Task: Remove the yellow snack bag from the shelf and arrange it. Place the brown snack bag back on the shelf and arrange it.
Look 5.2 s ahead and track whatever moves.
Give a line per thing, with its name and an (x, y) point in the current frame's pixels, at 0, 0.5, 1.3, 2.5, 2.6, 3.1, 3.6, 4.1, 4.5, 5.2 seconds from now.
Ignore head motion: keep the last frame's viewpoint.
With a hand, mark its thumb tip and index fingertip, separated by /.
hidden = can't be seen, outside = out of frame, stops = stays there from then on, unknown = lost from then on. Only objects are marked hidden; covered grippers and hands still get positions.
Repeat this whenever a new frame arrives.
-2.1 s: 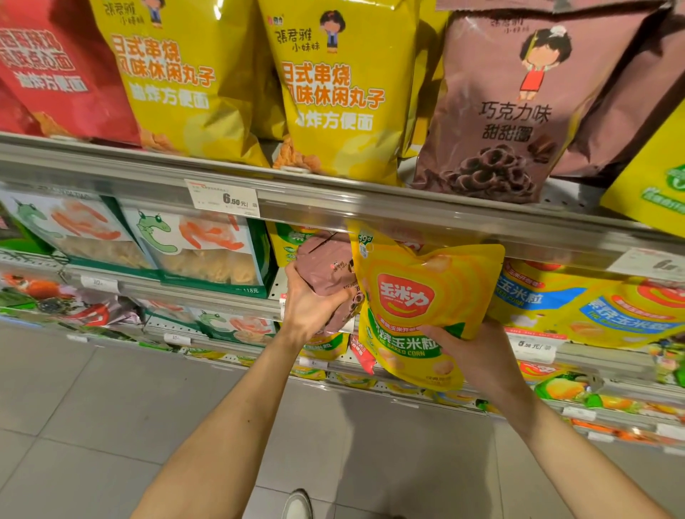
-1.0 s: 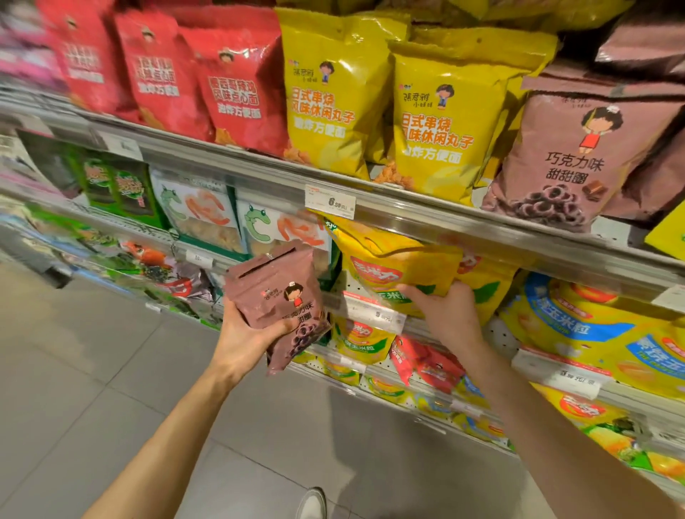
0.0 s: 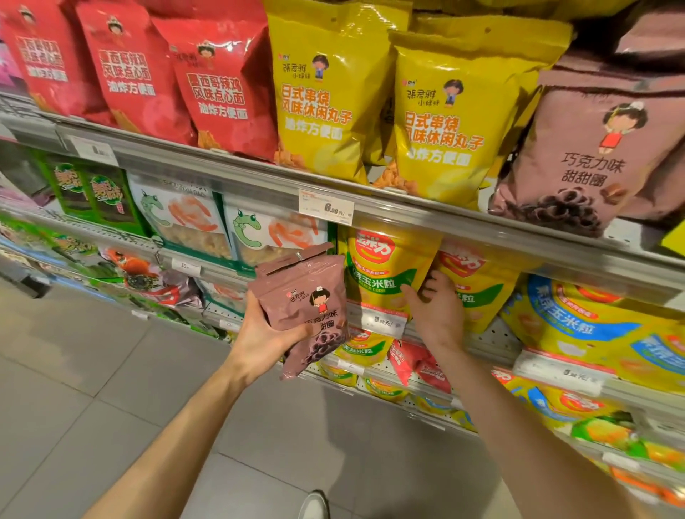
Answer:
brown chocolate snack bags: (305, 308) (308, 314) (459, 198) outside outside outside outside outside outside outside
yellow baked corn pouches: (676, 238) (676, 238) (676, 238) (676, 238) (676, 238) (676, 238) (676, 238) outside outside outside
left hand: (311, 332)/(280, 296) (314, 335)/(286, 298) (499, 211)/(403, 115) outside outside unknown
right hand: (404, 284)/(424, 278) (364, 309)/(375, 284) (515, 203)/(511, 171) outside outside unknown

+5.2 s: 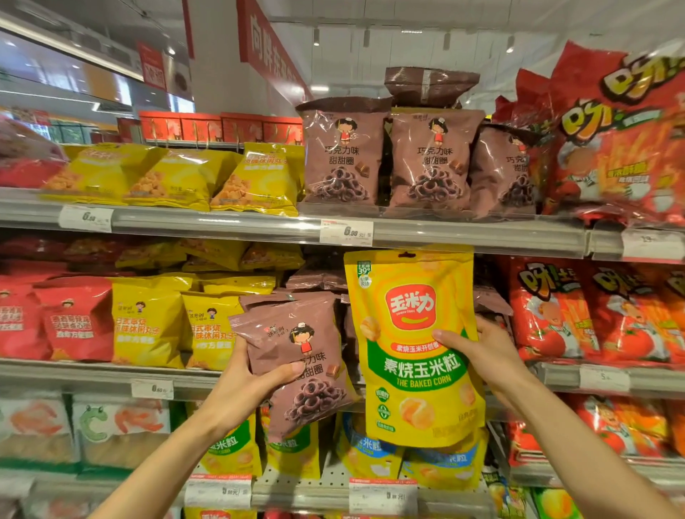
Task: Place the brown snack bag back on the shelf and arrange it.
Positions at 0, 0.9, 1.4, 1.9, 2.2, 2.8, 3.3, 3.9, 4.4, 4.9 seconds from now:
brown chocolate snack bags: (296, 364) (389, 342) (382, 343) (377, 342) (376, 343) (373, 346) (384, 348) (362, 337) (362, 334) (357, 336)
yellow baked corn pouches: (417, 348) (508, 378) (495, 372) (485, 372) (486, 372) (480, 372) (495, 372) (507, 371) (507, 373) (491, 368)
left hand: (305, 372)/(277, 337) (410, 357)/(357, 318) (408, 358)/(326, 308) (398, 350)/(323, 315) (399, 357)/(328, 307) (388, 363)/(351, 312) (391, 350)/(365, 318) (412, 333)/(399, 301) (417, 373)/(409, 302) (389, 344)/(388, 309)
right hand: (435, 334)/(437, 319) (529, 371)/(536, 353) (516, 367)/(524, 349) (504, 367)/(512, 346) (504, 365)/(514, 345) (500, 364)/(505, 345) (513, 367)/(518, 347) (525, 368)/(532, 350) (525, 369)/(534, 352) (508, 364)/(518, 348)

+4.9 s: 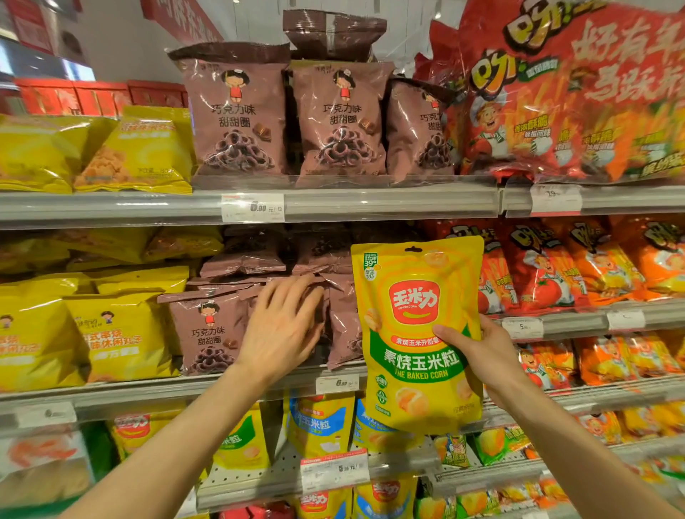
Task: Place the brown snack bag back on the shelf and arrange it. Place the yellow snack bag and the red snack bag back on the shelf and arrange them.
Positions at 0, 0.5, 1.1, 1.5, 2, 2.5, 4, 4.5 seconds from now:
yellow baked corn pouches: (420, 336) (411, 335) (415, 338) (408, 339) (409, 341) (416, 345) outside outside
left hand: (319, 325)/(315, 288) (303, 345)/(286, 288) (311, 327)/(293, 279) (308, 322)/(285, 273) (304, 329)/(290, 280) (295, 349)/(287, 326) outside outside
right hand: (436, 329)/(445, 312) (427, 328)/(436, 309) (431, 330)/(444, 314) (423, 332)/(433, 314) (424, 336)/(433, 318) (431, 339)/(438, 321) outside/(294, 498) outside

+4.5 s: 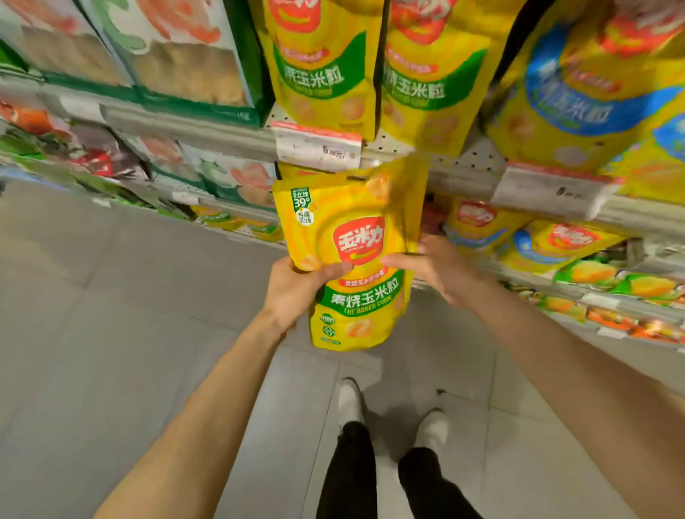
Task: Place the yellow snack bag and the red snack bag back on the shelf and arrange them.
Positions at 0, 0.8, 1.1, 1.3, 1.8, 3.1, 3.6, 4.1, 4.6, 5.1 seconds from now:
yellow baked corn pouches: (351, 257) (322, 259) (322, 259) (323, 258) (314, 259) (368, 232) (381, 226) (382, 224) (382, 217) (398, 200)
red noodle snack bag: (430, 217) (430, 217) (367, 203) (369, 201) (367, 203) (441, 258) (447, 271) (443, 349) (436, 367) (426, 345)
left hand: (348, 269)/(336, 252) (321, 267)/(312, 258) (322, 267)/(313, 257) (322, 266)/(312, 257) (314, 266)/(303, 256) (363, 239)/(355, 225) (377, 238)/(370, 223) (382, 246)/(373, 237) (383, 248)/(370, 235) (395, 226)/(373, 207)
right hand: (380, 263)/(378, 244) (374, 202)/(407, 197) (374, 200)/(412, 192) (373, 202)/(405, 189) (385, 211)/(400, 196) (452, 274)/(458, 250) (450, 271)/(449, 251) (435, 280)/(432, 271) (428, 279)/(423, 262) (422, 264)/(421, 244)

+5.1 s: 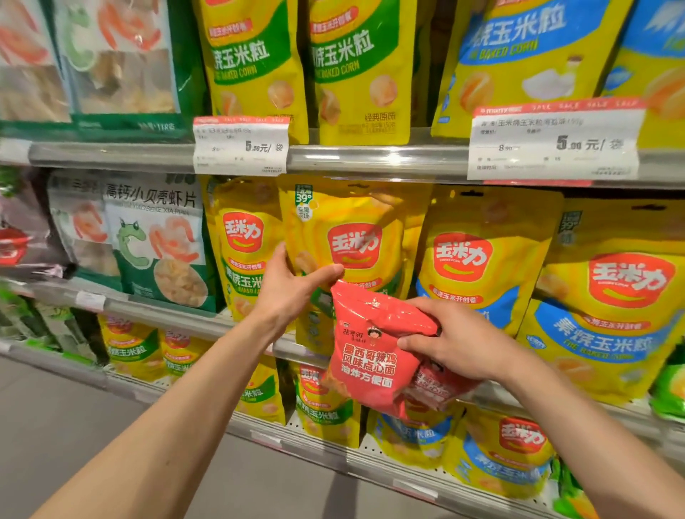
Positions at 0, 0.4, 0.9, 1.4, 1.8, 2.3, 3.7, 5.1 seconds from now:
yellow baked corn pouches: (351, 255) (360, 252) (368, 255) (376, 240) (376, 240) (376, 240) (376, 240) hidden
red noodle snack bag: (377, 347) (377, 344) (387, 346) (391, 339) (364, 325) (366, 332) (312, 233) hidden
red noodle snack bag: (439, 381) (437, 382) (450, 387) (449, 378) (430, 351) (430, 352) (406, 252) hidden
left hand: (343, 267)/(314, 250) (350, 259)/(294, 215) (341, 288)/(321, 250) (369, 335)/(357, 313) (367, 362)/(369, 327) (375, 363)/(375, 331) (329, 265)/(332, 255) unknown
right hand: (395, 341)/(389, 311) (396, 333)/(398, 317) (409, 336)/(410, 318) (410, 331)/(410, 315) (387, 309)/(385, 293) (388, 302)/(385, 290) (386, 242)/(388, 240) unknown

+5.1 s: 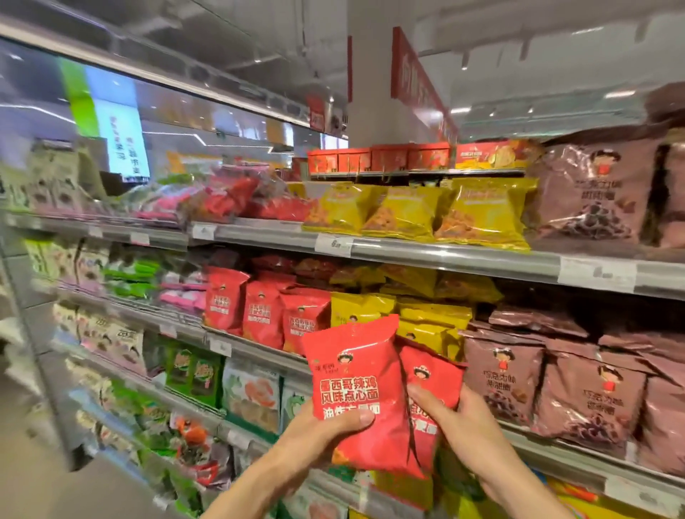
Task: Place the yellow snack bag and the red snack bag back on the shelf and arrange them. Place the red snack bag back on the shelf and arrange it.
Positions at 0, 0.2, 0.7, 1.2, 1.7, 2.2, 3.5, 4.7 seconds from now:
red noodle snack bag: (359, 394) (337, 355) (276, 321) (218, 294) (192, 211) (226, 178) (253, 202) (235, 195)
red noodle snack bag: (428, 405) (402, 362) (328, 322) (258, 299) (245, 213) (281, 173) (292, 202) (266, 193)
left hand: (376, 431)/(369, 404) (356, 381)/(348, 362) (283, 334)/(287, 326) (214, 307)/(228, 297) (192, 214)/(206, 214) (227, 172)/(227, 171) (245, 194)/(251, 183) (221, 201)/(232, 186)
right hand: (411, 386)/(413, 377) (386, 348)/(388, 340) (316, 315)/(320, 310) (253, 295)/(260, 293) (243, 199)/(258, 202) (272, 151)/(304, 148) (282, 187)/(314, 171) (217, 205)/(234, 188)

